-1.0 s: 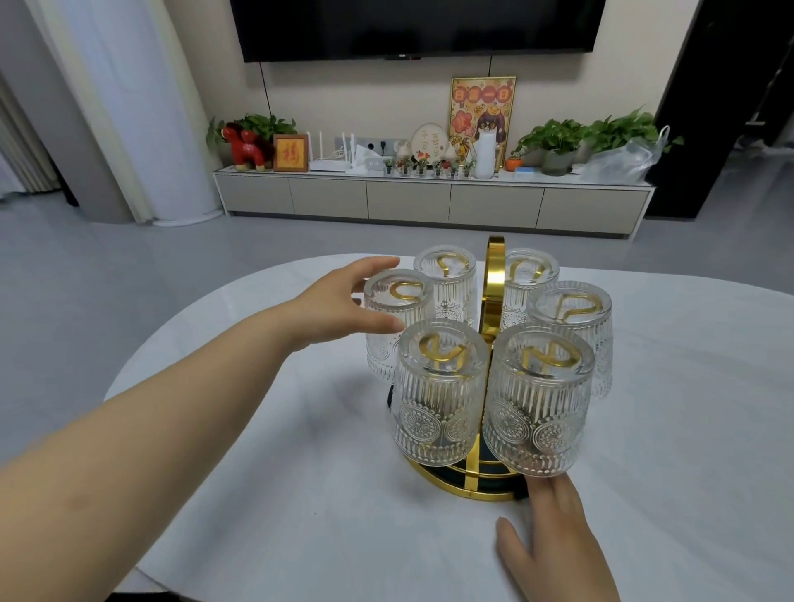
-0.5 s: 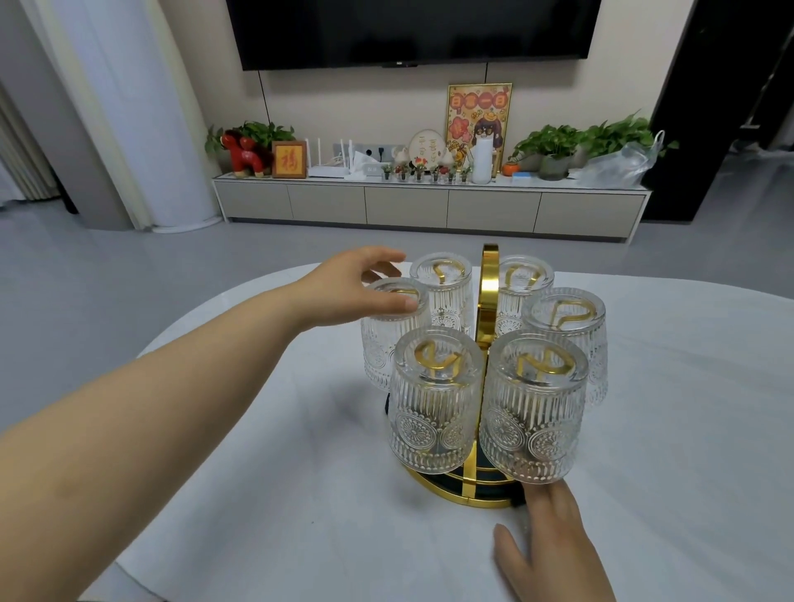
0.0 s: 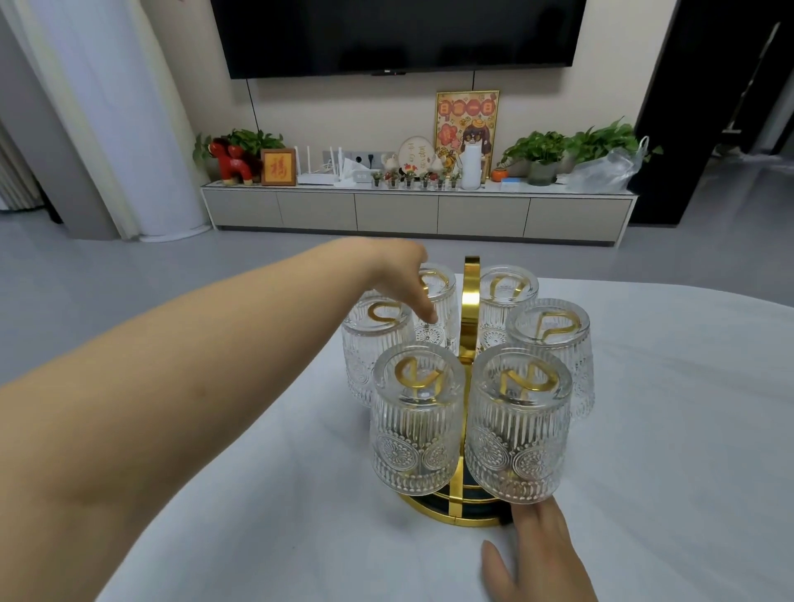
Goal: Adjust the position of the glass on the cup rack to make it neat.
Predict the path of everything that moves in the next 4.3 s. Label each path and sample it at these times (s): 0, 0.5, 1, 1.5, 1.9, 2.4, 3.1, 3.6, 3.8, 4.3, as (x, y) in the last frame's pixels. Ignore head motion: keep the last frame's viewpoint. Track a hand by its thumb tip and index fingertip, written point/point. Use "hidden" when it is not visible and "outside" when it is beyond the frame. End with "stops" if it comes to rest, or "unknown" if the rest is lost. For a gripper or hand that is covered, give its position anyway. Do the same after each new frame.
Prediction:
clear ribbed glass: (553, 350) (553, 350) (553, 350) (553, 350) (553, 350) (553, 350) (553, 350) (550, 357) (561, 361) (563, 364)
left hand: (438, 316)/(424, 256) (441, 301)/(437, 253) (422, 289)/(428, 247) (526, 292)/(534, 253) (501, 320)/(517, 262) (501, 310)/(536, 262) (584, 291)/(570, 260) (530, 283)/(522, 289) (536, 287)/(556, 289) (584, 357)/(594, 302)
right hand: (479, 586)/(492, 499) (474, 581)/(490, 483) (481, 565)/(484, 485) (481, 516)/(512, 436) (498, 542)/(523, 451) stops

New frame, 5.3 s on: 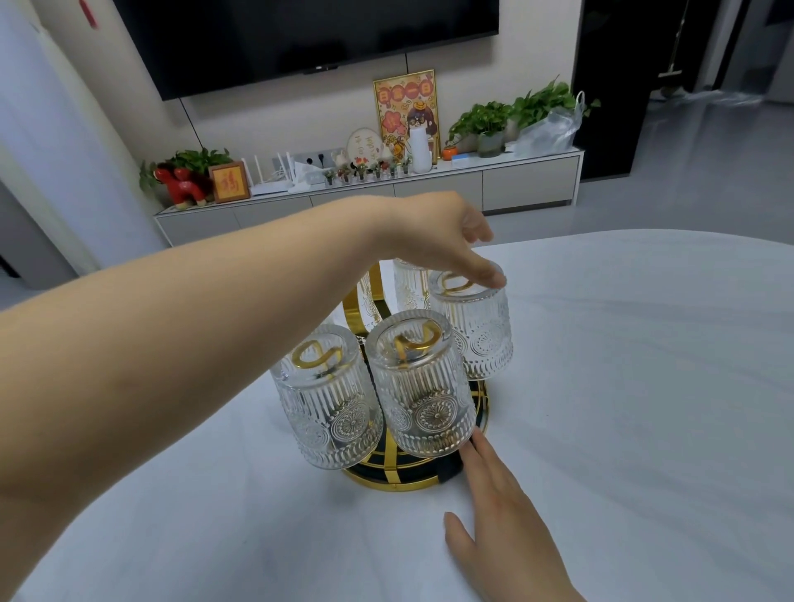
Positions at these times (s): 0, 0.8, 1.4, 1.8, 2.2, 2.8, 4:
clear ribbed glass: (421, 382) (437, 384) stops
left hand: (504, 272)/(492, 234) (417, 401)/(471, 303) (427, 361)/(462, 265) (322, 372)/(288, 295) (359, 405)/(290, 325) (332, 419)/(265, 335) (321, 337)/(284, 276)
right hand: (438, 497)/(451, 413) (440, 501)/(451, 412) (440, 504)/(448, 418) (426, 508)/(446, 422) (422, 515)/(441, 428) stops

